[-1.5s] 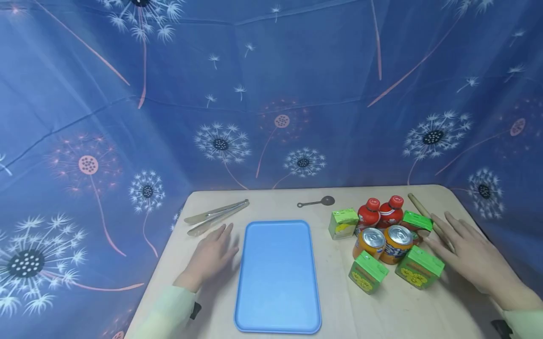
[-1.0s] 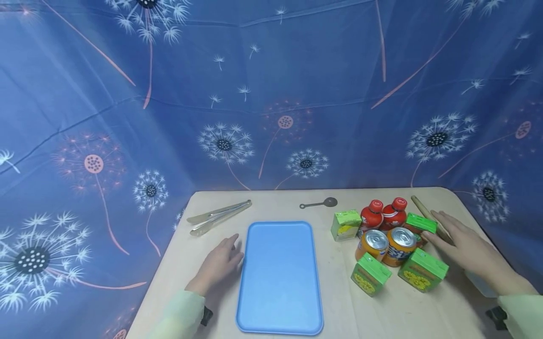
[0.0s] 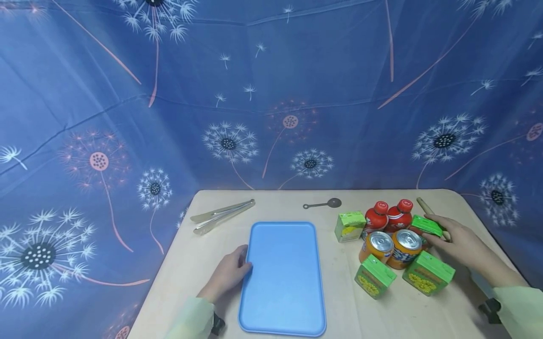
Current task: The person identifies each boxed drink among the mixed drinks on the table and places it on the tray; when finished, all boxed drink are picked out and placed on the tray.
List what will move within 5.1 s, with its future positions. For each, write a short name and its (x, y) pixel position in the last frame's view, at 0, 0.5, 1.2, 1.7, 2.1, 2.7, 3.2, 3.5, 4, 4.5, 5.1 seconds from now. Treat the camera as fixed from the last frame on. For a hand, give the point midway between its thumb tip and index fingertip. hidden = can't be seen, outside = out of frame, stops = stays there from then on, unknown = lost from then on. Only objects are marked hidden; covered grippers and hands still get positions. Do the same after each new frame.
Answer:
green and red drink carton: (425, 229) (425, 228) (425, 229) (425, 229) (425, 229) (426, 229) (426, 229) (429, 230) (435, 229) (440, 227) (443, 225)

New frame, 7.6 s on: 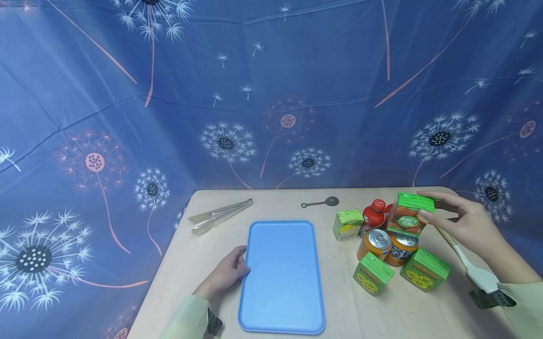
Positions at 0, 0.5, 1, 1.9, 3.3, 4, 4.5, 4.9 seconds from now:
green and red drink carton: (409, 215) (397, 214) (384, 214) (363, 212) (327, 214) (308, 217) (294, 219) (287, 223)
right hand: (427, 204) (414, 204) (401, 203) (377, 202) (338, 204) (316, 209) (302, 210) (294, 214)

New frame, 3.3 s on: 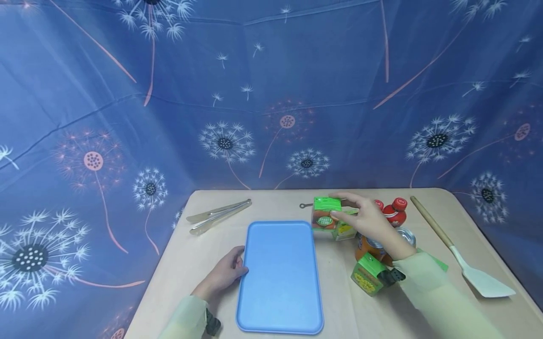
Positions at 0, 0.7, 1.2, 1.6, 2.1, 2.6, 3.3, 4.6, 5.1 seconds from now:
green and red drink carton: (326, 214) (306, 217) (293, 219) (286, 223) (273, 227) (264, 229) stops
right hand: (336, 205) (314, 209) (301, 210) (293, 215) (280, 219) (269, 221) (266, 221) (277, 221) (289, 221)

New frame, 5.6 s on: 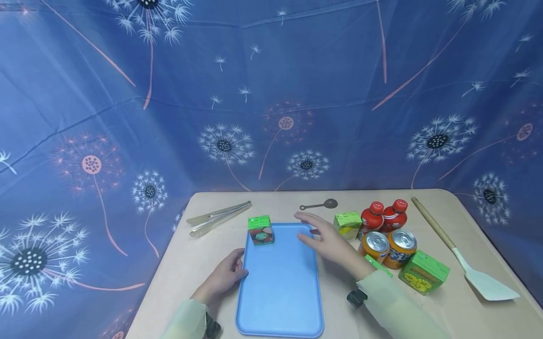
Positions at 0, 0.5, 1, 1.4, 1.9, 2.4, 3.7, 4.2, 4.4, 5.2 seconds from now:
right hand: (302, 227) (313, 227) (331, 230) (347, 232) (366, 230) (384, 233) (437, 248) (444, 262) (446, 265) (441, 270)

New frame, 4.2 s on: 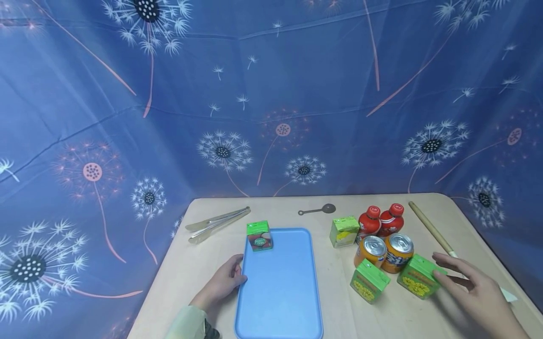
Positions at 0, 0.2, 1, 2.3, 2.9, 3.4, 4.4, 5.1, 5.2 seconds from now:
green drink carton with yellow flowers: (421, 276) (421, 276) (419, 276) (420, 271) (429, 264) (429, 253) (404, 238) (368, 234) (363, 234)
right hand: (441, 265) (443, 268) (438, 273) (445, 268) (456, 260) (458, 248) (437, 232) (397, 229) (391, 230)

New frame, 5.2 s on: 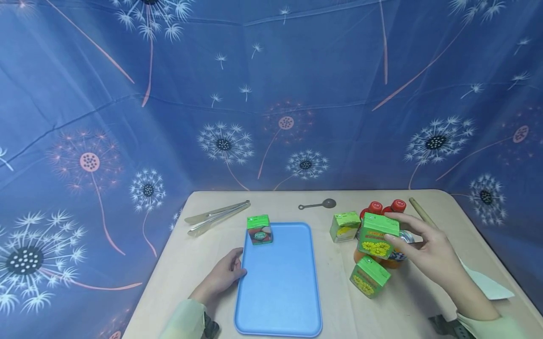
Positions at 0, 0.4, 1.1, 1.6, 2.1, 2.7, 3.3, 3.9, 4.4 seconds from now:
green drink carton with yellow flowers: (378, 236) (360, 237) (332, 241) (316, 246) (302, 249) (283, 255) (269, 258) (260, 258) (257, 259)
right hand: (395, 227) (373, 230) (344, 235) (326, 240) (310, 243) (289, 249) (275, 253) (266, 253) (263, 254)

